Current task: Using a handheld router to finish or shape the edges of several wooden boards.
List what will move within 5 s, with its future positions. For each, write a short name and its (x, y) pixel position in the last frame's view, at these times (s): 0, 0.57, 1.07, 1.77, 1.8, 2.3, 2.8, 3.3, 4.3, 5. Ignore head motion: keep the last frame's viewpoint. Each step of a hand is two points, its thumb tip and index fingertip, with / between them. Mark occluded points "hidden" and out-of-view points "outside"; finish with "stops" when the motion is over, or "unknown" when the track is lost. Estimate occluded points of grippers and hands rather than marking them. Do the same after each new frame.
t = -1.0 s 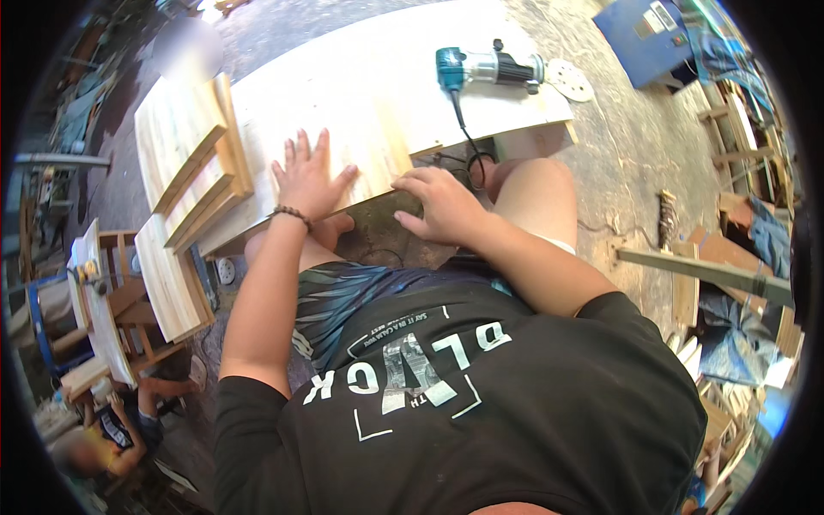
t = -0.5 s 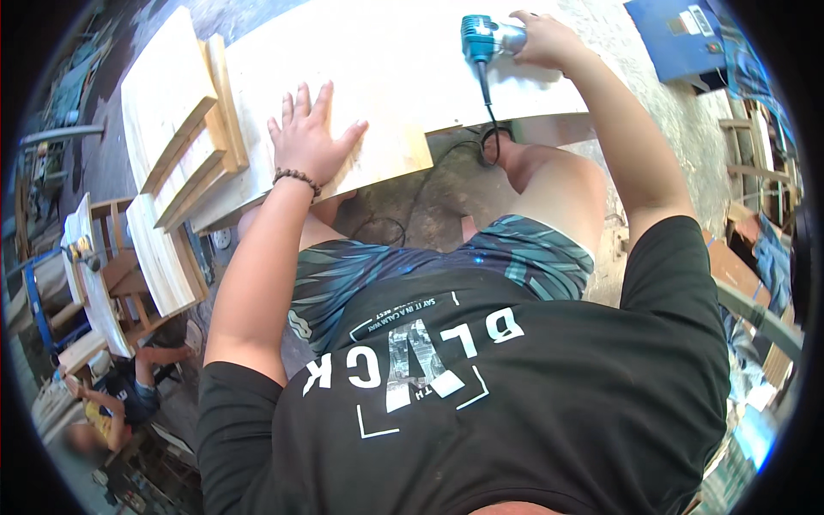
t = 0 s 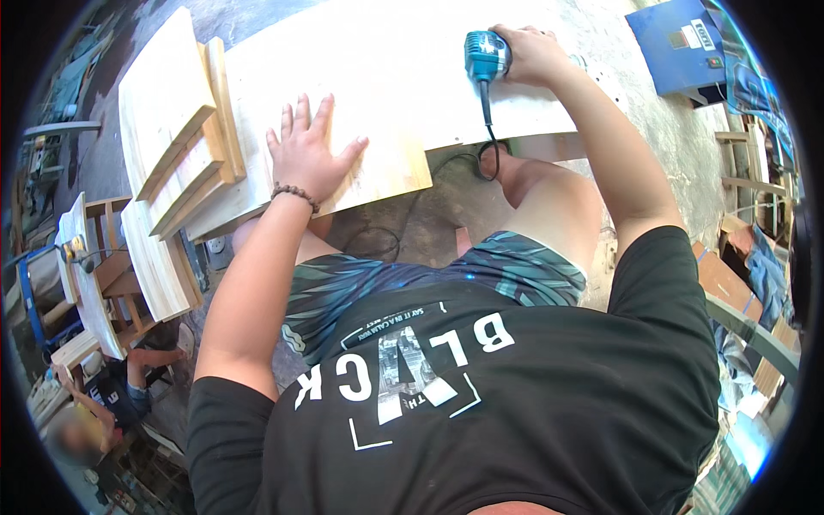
teal handheld trim router: (500, 55) (538, 44) (558, 120) (530, 132) (530, 134) (519, 157) (497, 183) (491, 170) (489, 145) (498, 144)
right hand: (514, 72)/(493, 33) (529, 58)/(539, 15) (549, 123)/(562, 68) (529, 131)/(535, 80) (528, 132)/(534, 81) (503, 149)/(502, 100) (471, 190)/(481, 120) (477, 178)/(483, 131) (484, 151)/(483, 108) (489, 151)/(489, 107)

